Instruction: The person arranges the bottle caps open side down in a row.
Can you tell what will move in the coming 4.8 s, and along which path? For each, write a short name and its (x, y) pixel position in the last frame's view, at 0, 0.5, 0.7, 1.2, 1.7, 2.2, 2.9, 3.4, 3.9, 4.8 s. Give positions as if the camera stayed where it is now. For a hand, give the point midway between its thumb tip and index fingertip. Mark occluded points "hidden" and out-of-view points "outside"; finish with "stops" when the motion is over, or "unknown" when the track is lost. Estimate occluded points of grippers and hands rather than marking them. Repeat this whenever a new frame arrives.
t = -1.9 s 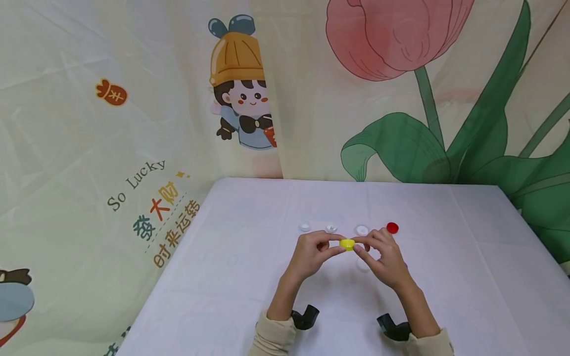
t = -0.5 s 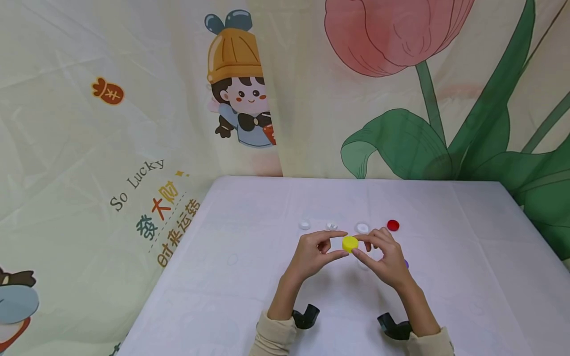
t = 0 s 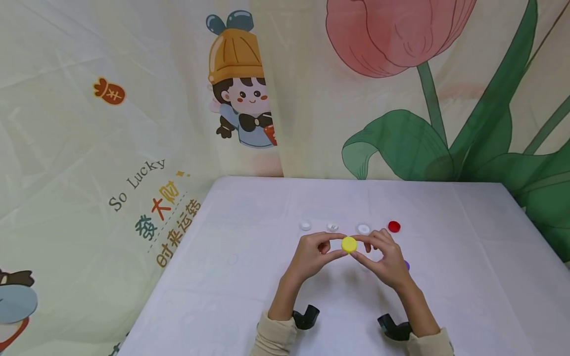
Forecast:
yellow bottle cap: (349, 244) (341, 241) (337, 245) (334, 254) stops
blue bottle cap: hidden hidden hidden hidden hidden hidden (303, 256) (303, 256) (304, 255) (323, 241)
left hand: (331, 243) (323, 241) (319, 243) (316, 251) (316, 254) (314, 248) (290, 243) (288, 252) (288, 253) (308, 240)
right hand: (336, 244) (329, 242) (324, 245) (322, 253) (322, 256) (320, 252) (305, 247) (294, 252) (292, 253) (310, 240)

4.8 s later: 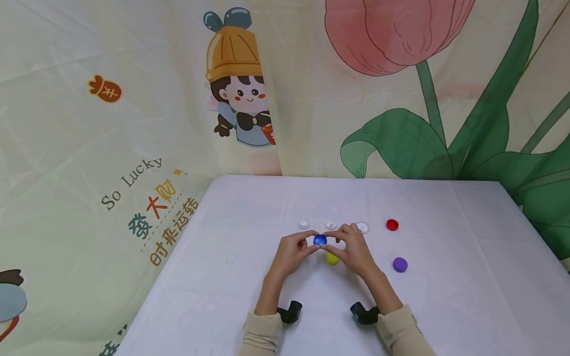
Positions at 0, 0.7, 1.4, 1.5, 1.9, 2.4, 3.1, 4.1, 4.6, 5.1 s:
blue bottle cap: (320, 240) (339, 236) (342, 238) (341, 239) (341, 240) (340, 239) (342, 240) (345, 241) (344, 239) (338, 235)
left hand: (305, 239) (322, 234) (321, 233) (320, 234) (321, 238) (321, 237) (323, 238) (324, 238) (325, 238) (319, 235)
right hand: (307, 239) (326, 236) (329, 237) (328, 238) (328, 239) (329, 239) (332, 240) (332, 238) (331, 238) (325, 234)

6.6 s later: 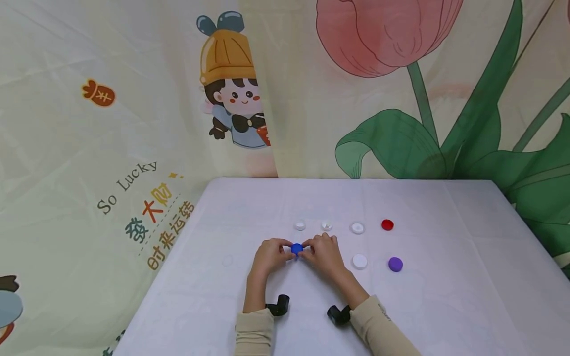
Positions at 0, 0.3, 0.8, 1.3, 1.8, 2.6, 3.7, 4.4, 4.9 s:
plain white bottle cap: (299, 224) (299, 224) (299, 224) (299, 224) (299, 224) (301, 224) (322, 210) (337, 229) (343, 231)
left hand: (280, 248) (280, 250) (278, 251) (280, 221) (284, 214) (284, 223) (304, 212) (320, 231) (321, 229)
right hand: (286, 248) (287, 250) (288, 250) (295, 221) (292, 213) (290, 223) (311, 212) (327, 230) (331, 231)

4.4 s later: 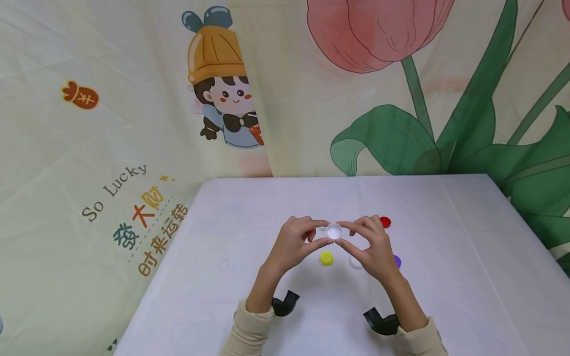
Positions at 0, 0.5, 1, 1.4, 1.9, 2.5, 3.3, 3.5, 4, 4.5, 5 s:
plain white bottle cap: (333, 231) (339, 233) (338, 236) (338, 237) (338, 236) (340, 232) (342, 239) (342, 239) (344, 238) (345, 236) (331, 223)
left hand: (315, 233) (317, 231) (318, 234) (318, 235) (318, 234) (319, 232) (324, 238) (325, 239) (327, 238) (325, 236) (313, 224)
right hand: (323, 232) (327, 233) (325, 236) (325, 236) (325, 236) (331, 237) (331, 237) (331, 237) (333, 238) (332, 236) (319, 223)

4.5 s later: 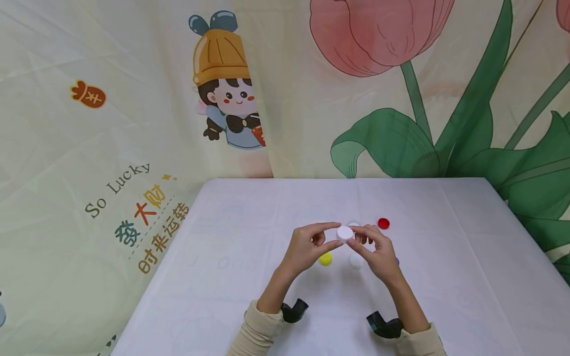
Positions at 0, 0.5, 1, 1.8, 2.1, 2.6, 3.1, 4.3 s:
plain white bottle cap: (345, 233) (331, 222) (312, 203) (298, 221) stops
left hand: (325, 233) (314, 222) (295, 205) (282, 223) (282, 225) (282, 225) (297, 218) (311, 218)
right hand: (332, 234) (320, 222) (301, 204) (287, 222) (287, 226) (289, 224) (308, 215) (314, 218)

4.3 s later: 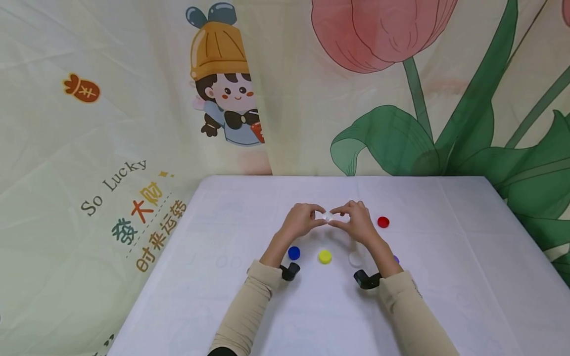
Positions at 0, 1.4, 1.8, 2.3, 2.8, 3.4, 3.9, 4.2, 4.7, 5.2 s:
white bottle cap with printed code: (327, 216) (348, 235) (346, 238) (343, 236) (344, 235) (344, 240) (345, 235) (344, 233) (340, 229) (330, 210)
left hand: (311, 216) (326, 234) (327, 237) (324, 235) (324, 235) (325, 238) (326, 237) (324, 236) (323, 230) (314, 210)
right hand: (314, 217) (335, 237) (333, 238) (330, 238) (332, 239) (329, 240) (331, 237) (330, 236) (328, 230) (318, 212)

